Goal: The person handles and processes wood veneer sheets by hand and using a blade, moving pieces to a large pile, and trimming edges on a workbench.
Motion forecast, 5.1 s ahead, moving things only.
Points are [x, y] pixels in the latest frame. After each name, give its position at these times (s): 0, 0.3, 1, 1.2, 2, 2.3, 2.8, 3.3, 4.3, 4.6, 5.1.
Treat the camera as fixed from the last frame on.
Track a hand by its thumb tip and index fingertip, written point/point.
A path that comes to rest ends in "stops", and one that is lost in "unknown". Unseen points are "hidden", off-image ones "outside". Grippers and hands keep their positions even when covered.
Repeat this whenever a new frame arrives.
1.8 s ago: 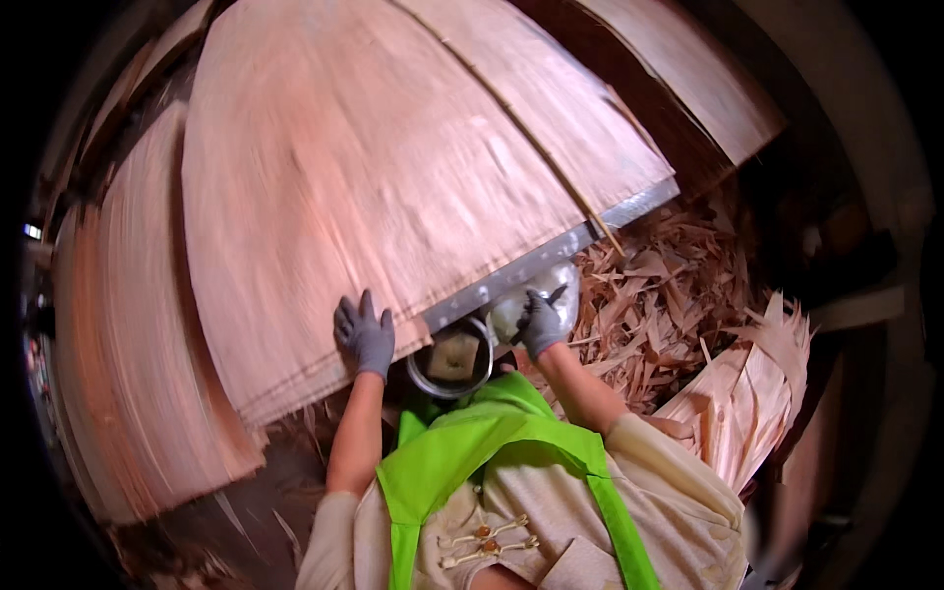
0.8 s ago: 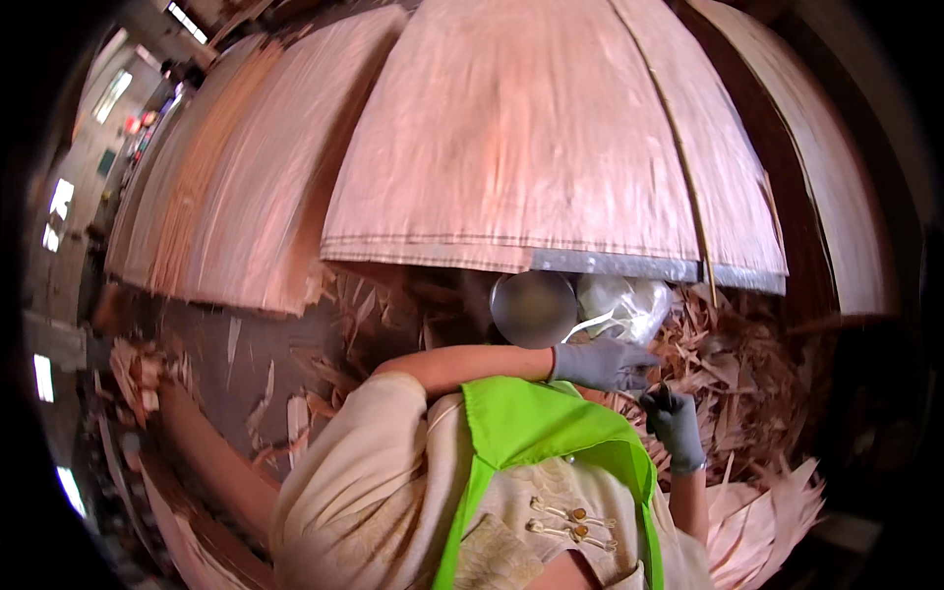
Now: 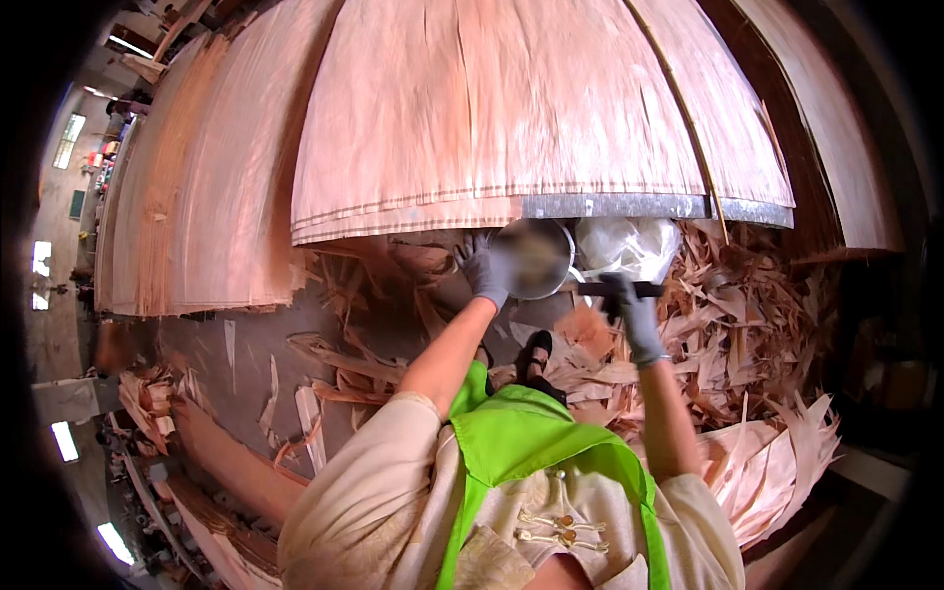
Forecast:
black utility knife: [618, 289] [575, 290] [460, 293] [480, 282] [504, 162] [515, 159] [513, 94] [488, 85] [264, 229] [257, 205] [295, 128]
white paper tape strip: [581, 279] [599, 296] [488, 308] [511, 281] [551, 249] [555, 255] [546, 191] [540, 181] [386, 280] [361, 252] [368, 177]
left hand: [511, 256]/[500, 253] [518, 254]/[506, 251] [432, 311]/[418, 304] [448, 284]/[438, 275] [460, 195]/[467, 174] [470, 192]/[482, 166] [432, 122]/[437, 105] [464, 106]/[466, 97] [243, 238]/[253, 230] [238, 207]/[244, 201] [273, 104]/[280, 91]
right hand: [623, 276]/[604, 278] [542, 267]/[540, 263] [465, 299]/[449, 282] [468, 295]/[462, 278] [492, 171]/[498, 181] [500, 169]/[505, 179] [500, 99]/[500, 107] [475, 93]/[481, 99] [259, 239]/[262, 242] [250, 217]/[253, 218] [285, 133]/[287, 133]

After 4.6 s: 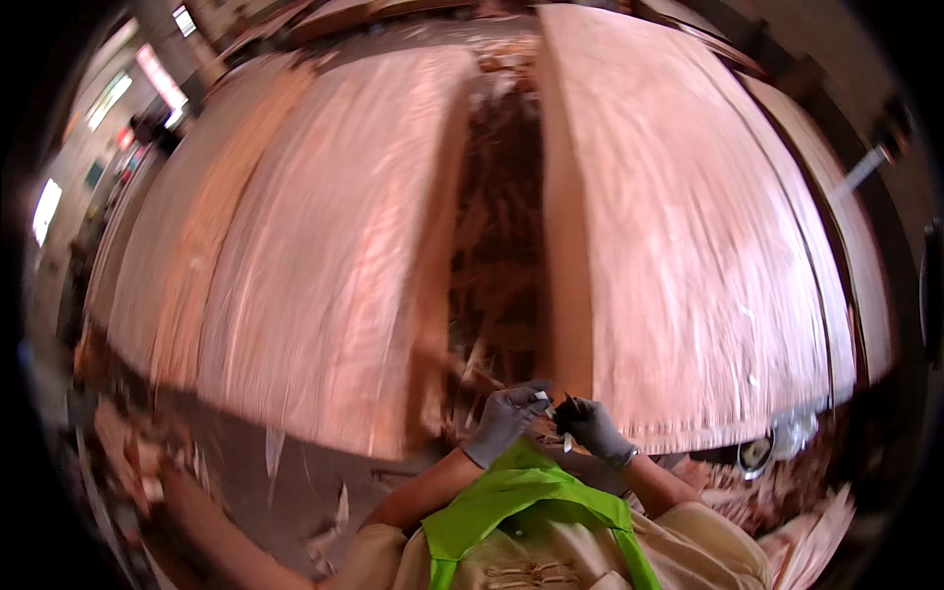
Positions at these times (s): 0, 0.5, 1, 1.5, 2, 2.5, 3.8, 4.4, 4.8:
black utility knife: [572, 409] [613, 308] [680, 245] [684, 224] [709, 230] [686, 228] [641, 105] [688, 169] [607, 183]
white paper tape strip: [561, 426] [602, 284] [681, 210] [684, 194] [717, 202] [695, 201] hidden hidden [685, 148]
left hand: [545, 407]/[549, 397] [567, 249]/[574, 233] [653, 203]/[667, 198] [675, 197]/[688, 204] [695, 197]/[710, 199] [700, 211]/[708, 216] [644, 103]/[655, 105] [675, 146]/[683, 150] [673, 147]/[682, 155]
right hand: [557, 421]/[558, 422] [597, 308]/[595, 308] [675, 230]/[672, 235] [683, 212]/[680, 214] [712, 218]/[708, 221] [689, 221]/[686, 219] [643, 99]/[640, 100] [686, 158]/[692, 173] [607, 175]/[608, 186]

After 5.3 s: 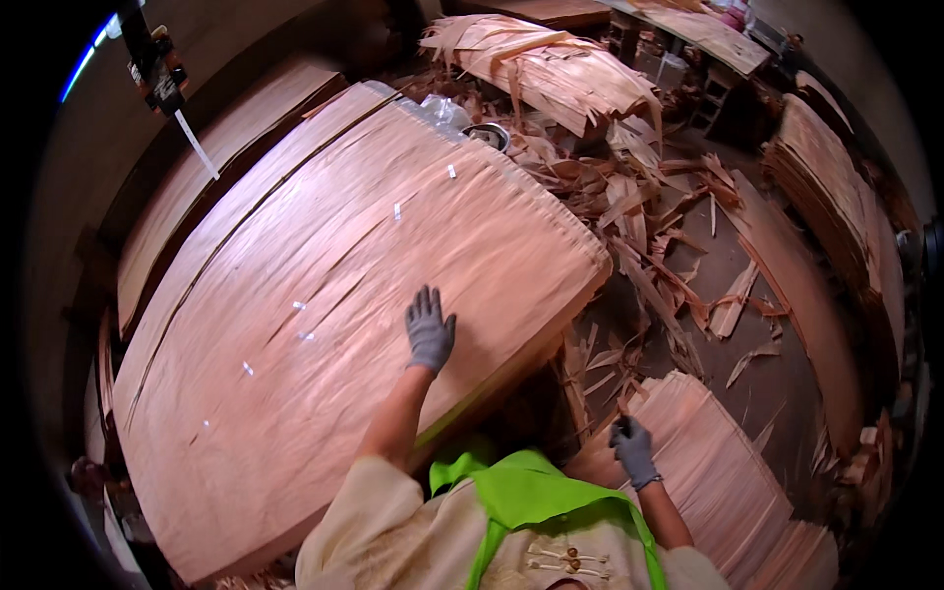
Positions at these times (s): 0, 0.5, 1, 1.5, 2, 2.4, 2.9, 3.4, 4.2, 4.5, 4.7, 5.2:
black utility knife: [624, 426] [740, 354] [671, 242] [595, 154] [535, 100] [490, 112] [471, 84] [414, 79] [362, 111] [359, 115] [360, 113] [358, 128]
left hand: [453, 316]/[434, 289] [475, 187]/[446, 177] [482, 199]/[454, 193] [513, 186]/[490, 178] [498, 147]/[481, 148] [493, 169]/[480, 173] [392, 98]/[376, 100] [357, 107]/[342, 111] [364, 99]/[351, 104] stops
right hand: [614, 426]/[614, 428] [733, 344]/[730, 350] [714, 157]/[713, 161] [627, 127]/[627, 131] [535, 104]/[534, 109] [491, 112]/[492, 115] [470, 86]/[470, 88] [413, 79]/[412, 81] [363, 110]/[363, 112] [366, 112]/[367, 116] [363, 111]/[367, 113] [357, 129]/[358, 133]

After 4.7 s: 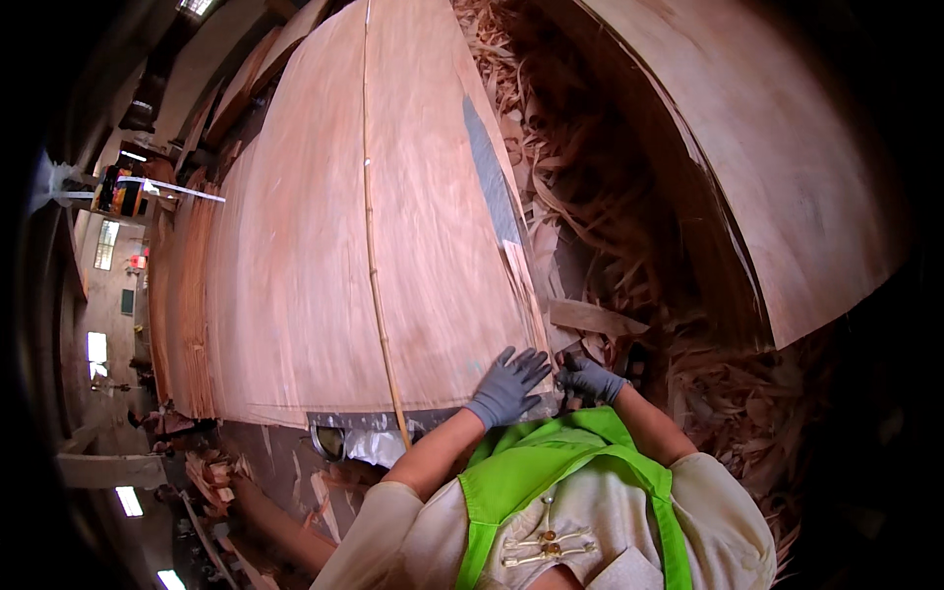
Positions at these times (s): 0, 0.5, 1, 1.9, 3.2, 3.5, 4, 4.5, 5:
black utility knife: [569, 367] [588, 346] [605, 313] [628, 305] [660, 326] [698, 320] [665, 206] [630, 127] [526, 99]
short narrow veneer offcut: [527, 299] [527, 299] [527, 299] [595, 335] [642, 344] [656, 339] [692, 305] hidden hidden
long tapered veneer strip: [501, 159] [501, 159] [501, 159] [501, 159] [531, 114] [535, 106] [541, 118] [508, 95] [452, 109]
thin veneer sliver: hidden hidden hidden hidden hidden hidden hidden [424, 141] [451, 247]
left hand: [538, 399]/[548, 366] [536, 401]/[539, 363] [537, 395]/[521, 350] [538, 397]/[516, 348] [540, 345]/[524, 313] [585, 293]/[558, 265] [653, 205]/[659, 203] [480, 264]/[471, 233] [470, 353]/[461, 342]
right hand: [558, 375]/[556, 380] [579, 343]/[579, 342] [589, 319]/[597, 304] [614, 286]/[609, 284] [670, 331]/[673, 329] [690, 332]/[698, 336] [736, 312]/[730, 310] [621, 132]/[618, 133] [515, 104]/[516, 108]

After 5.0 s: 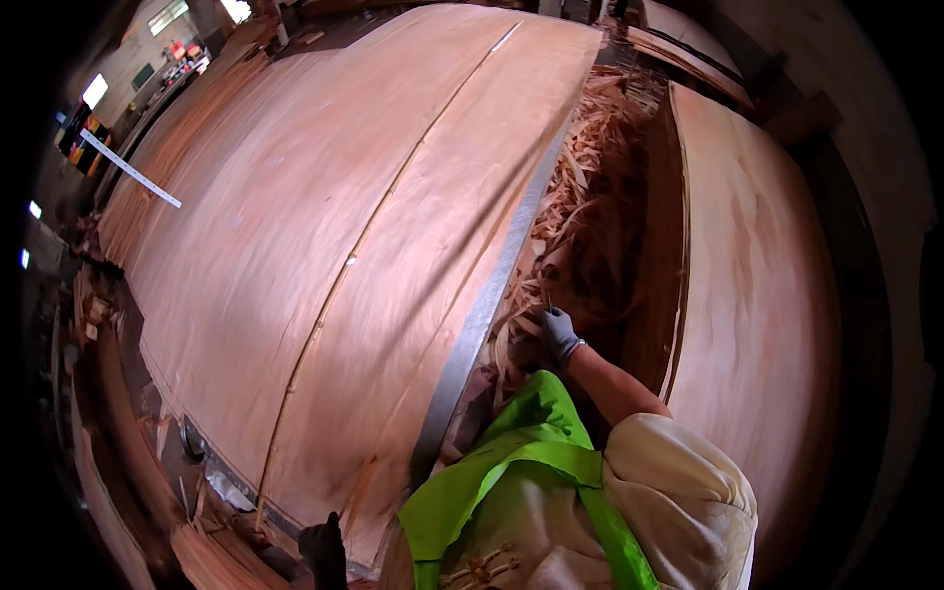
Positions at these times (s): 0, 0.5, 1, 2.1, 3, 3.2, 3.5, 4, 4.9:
black utility knife: [547, 313] [550, 233] [544, 214] [524, 208] [519, 209] [521, 207] [524, 206] [517, 208] [504, 253]
long tapered veneer strip: [472, 273] [504, 288] [497, 313] [484, 369] [471, 394] [477, 386] [496, 344] [565, 385] [569, 435]
left hand: [335, 533]/[332, 522] [377, 516]/[368, 508] [529, 332]/[528, 333] [481, 343]/[482, 348] [473, 382]/[468, 379] [477, 373]/[470, 369] [478, 358]/[471, 353] [541, 412]/[542, 419] [566, 494]/[565, 517]
right hand: [534, 310]/[532, 312] [538, 230]/[540, 237] [527, 218]/[535, 224] [530, 223]/[523, 223] [530, 225]/[511, 231] [532, 222]/[513, 230] [535, 220]/[517, 229] [536, 223]/[515, 234] [509, 261]/[498, 265]

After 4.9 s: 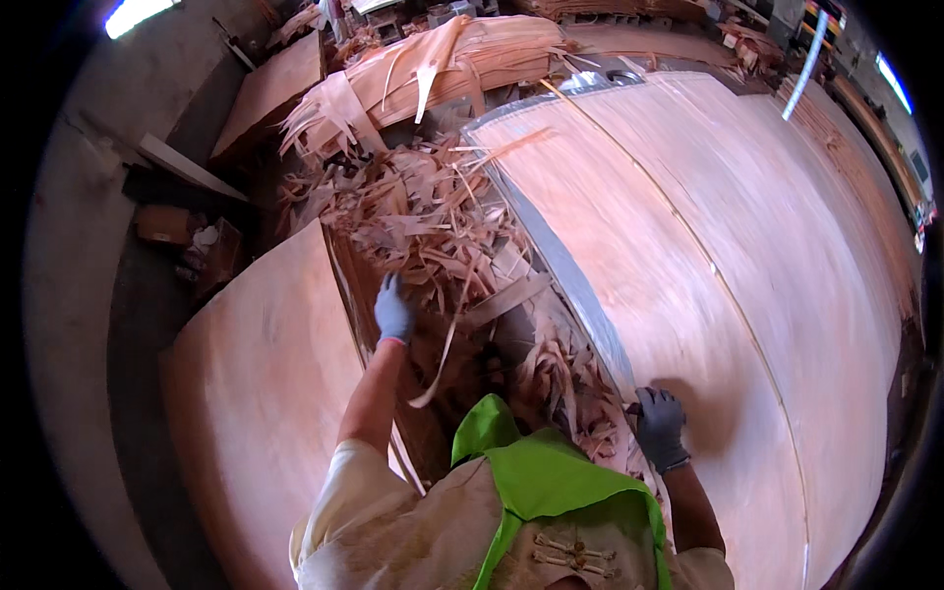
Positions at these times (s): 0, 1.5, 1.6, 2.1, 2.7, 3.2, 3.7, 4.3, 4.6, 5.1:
black utility knife: [643, 406] [495, 140] [498, 141] [504, 151] hidden hidden hidden [409, 78] [440, 80] [389, 45]
thin veneer sliver: [509, 147] [436, 234] [421, 232] hidden hidden hidden hidden hidden hidden hidden
wide curved veneer strip: [351, 112] [351, 112] [351, 112] [351, 112] [351, 112] [339, 101] [333, 114] [301, 110] [318, 76] [370, 92]
pointed veneer piece with knot: [431, 71] [431, 71] [431, 71] [431, 71] [431, 71] [431, 71] [431, 71] [431, 71] [441, 57] [411, 24]
left hand: [407, 294]/[391, 275] [380, 285]/[378, 289] [384, 266]/[383, 268] [417, 166]/[417, 163] [354, 131]/[349, 136] [351, 94]/[330, 94] [322, 100]/[320, 102] [301, 95]/[299, 93] [319, 65]/[324, 58] [372, 55]/[373, 56]
right hand: [633, 406]/[636, 392] [483, 150]/[479, 138] [483, 149]/[478, 135] [494, 162]/[486, 149] [474, 129]/[479, 123] [415, 89]/[419, 89] [430, 114]/[436, 115] [403, 78]/[413, 76] [431, 79]/[449, 80] [387, 44]/[391, 45]

